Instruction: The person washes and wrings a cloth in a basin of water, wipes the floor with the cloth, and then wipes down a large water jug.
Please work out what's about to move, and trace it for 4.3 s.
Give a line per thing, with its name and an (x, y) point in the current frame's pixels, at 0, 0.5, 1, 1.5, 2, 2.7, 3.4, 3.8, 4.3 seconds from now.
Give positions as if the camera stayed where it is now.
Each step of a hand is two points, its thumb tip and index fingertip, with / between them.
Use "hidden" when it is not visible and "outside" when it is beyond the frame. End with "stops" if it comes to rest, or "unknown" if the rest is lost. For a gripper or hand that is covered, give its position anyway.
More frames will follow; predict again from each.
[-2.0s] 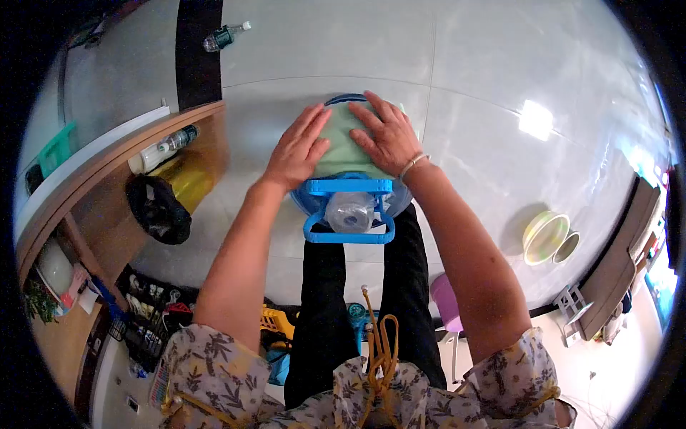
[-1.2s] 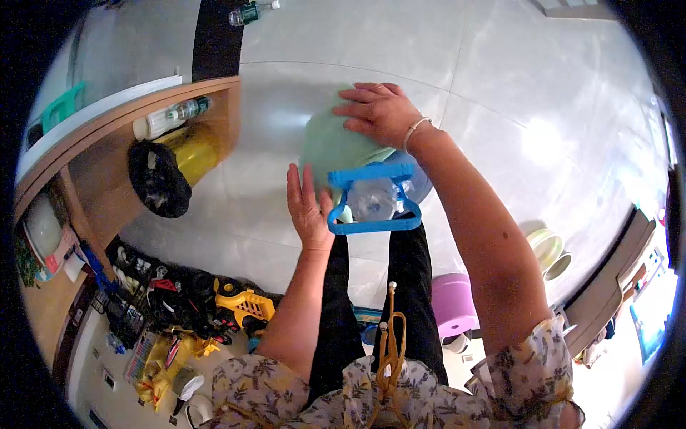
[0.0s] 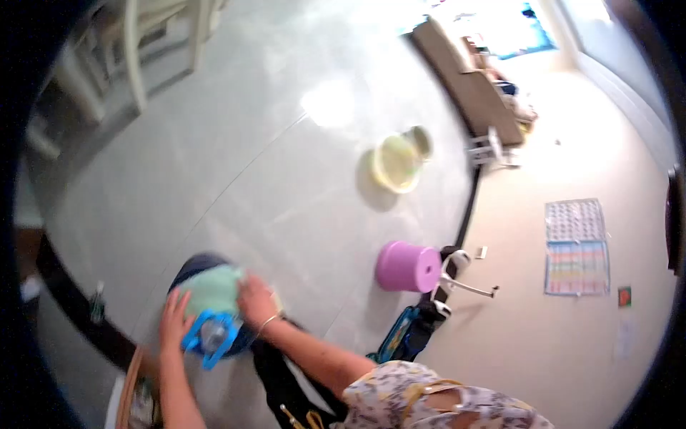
large blue water jug with handle: (212, 305) (220, 298) (214, 301) (227, 301) (228, 295) (219, 296) (216, 284) stops
light green cloth: (214, 292) (222, 283) (228, 290) (237, 302) (237, 301) (218, 274) (213, 254) (229, 256) (198, 256)
left hand: (188, 318)/(187, 293) (196, 308)/(194, 279) (207, 302)/(220, 286) (217, 295)/(224, 275) (217, 289)/(218, 269) (199, 279)/(188, 259) (208, 284)/(187, 256) stops
right hand: (241, 296)/(239, 277) (223, 296)/(211, 276) (246, 305)/(250, 289) (252, 332)/(264, 325) (259, 314)/(273, 316) (224, 257)/(228, 252) (218, 265)/(210, 253) (220, 255)/(216, 259) (193, 265)/(189, 262)

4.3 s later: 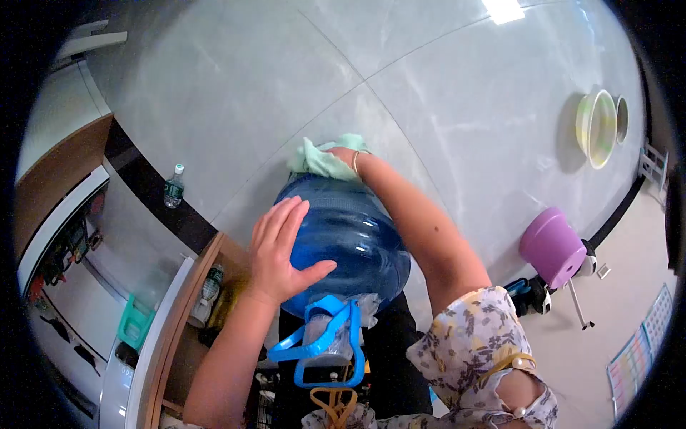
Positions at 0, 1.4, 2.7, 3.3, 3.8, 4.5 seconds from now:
large blue water jug with handle: (343, 234) (348, 273) (310, 213) (310, 197) (288, 184) (301, 196)
light green cloth: (326, 159) (368, 245) (359, 151) (383, 133) (354, 102) (356, 266)
left hand: (334, 259)/(305, 203) (330, 262)/(315, 213) unknown
right hand: (314, 174)/(308, 163) (363, 264)/(361, 230) (347, 166)/(347, 158) (333, 162)/(334, 149) (361, 133)/(369, 124) (384, 219)/(335, 197)

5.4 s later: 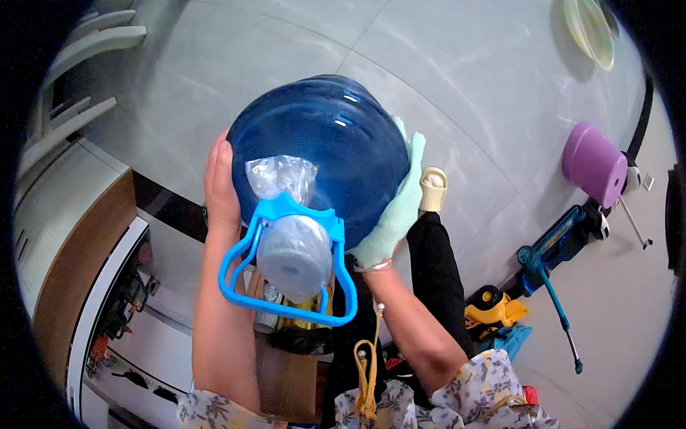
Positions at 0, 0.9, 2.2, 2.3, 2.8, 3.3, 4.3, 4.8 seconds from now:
large blue water jug with handle: (319, 159) (277, 101) (280, 93) (279, 93) (279, 98) (271, 89) (247, 107) (248, 108)
light green cloth: (399, 206) (338, 36) (377, 66) (382, 97) (338, 26) (384, 92) (344, 88) (351, 95)
left hand: (227, 142)/(233, 129) (212, 153)/(232, 138) (188, 109)/(181, 99) (187, 109)/(180, 99) (185, 110)/(177, 100) (184, 112)/(176, 102) (178, 132)/(174, 109) (184, 129)/(178, 110)
right hand: (400, 174)/(410, 153) (313, 33)/(308, 28) (344, 70)/(349, 51) (353, 98)/(362, 80) (343, 44)/(341, 35) (379, 47)/(360, 42) (314, 127)/(337, 97) (375, 135)/(357, 94)

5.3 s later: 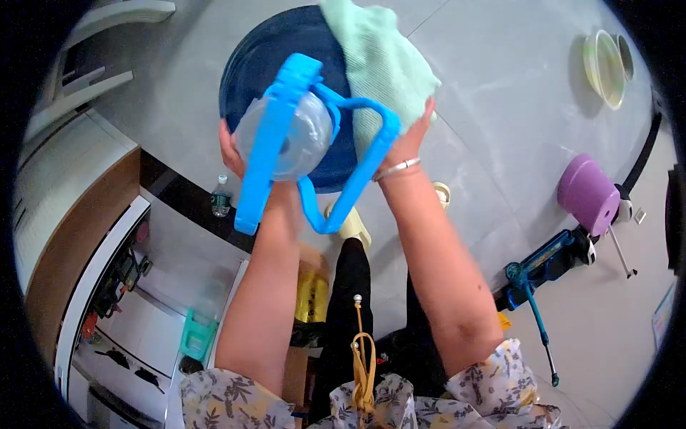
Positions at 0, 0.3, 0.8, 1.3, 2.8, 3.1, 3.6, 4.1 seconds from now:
large blue water jug with handle: (304, 99) (309, 80) (315, 77) (324, 68) (301, 84) (302, 85) (307, 83) (306, 142)
light green cloth: (383, 69) (377, 29) (375, 22) (379, 19) (369, 32) (369, 30) (369, 33) (283, 76)
left hand: (273, 120)/(223, 118) (275, 135)/(259, 130) (354, 167)/(160, 73) (359, 161)/(207, 39) (173, 146)/(157, 92) (218, 62)/(222, 42) (240, 50)/(235, 30) (260, 185)/(256, 163)
right hand: (392, 88)/(400, 51) (352, 43)/(360, 3) (352, 35)/outside (356, 33)/outside (354, 31)/(363, 3) (352, 36)/(358, 10) (347, 35)/(353, 7) (300, 75)/(293, 63)

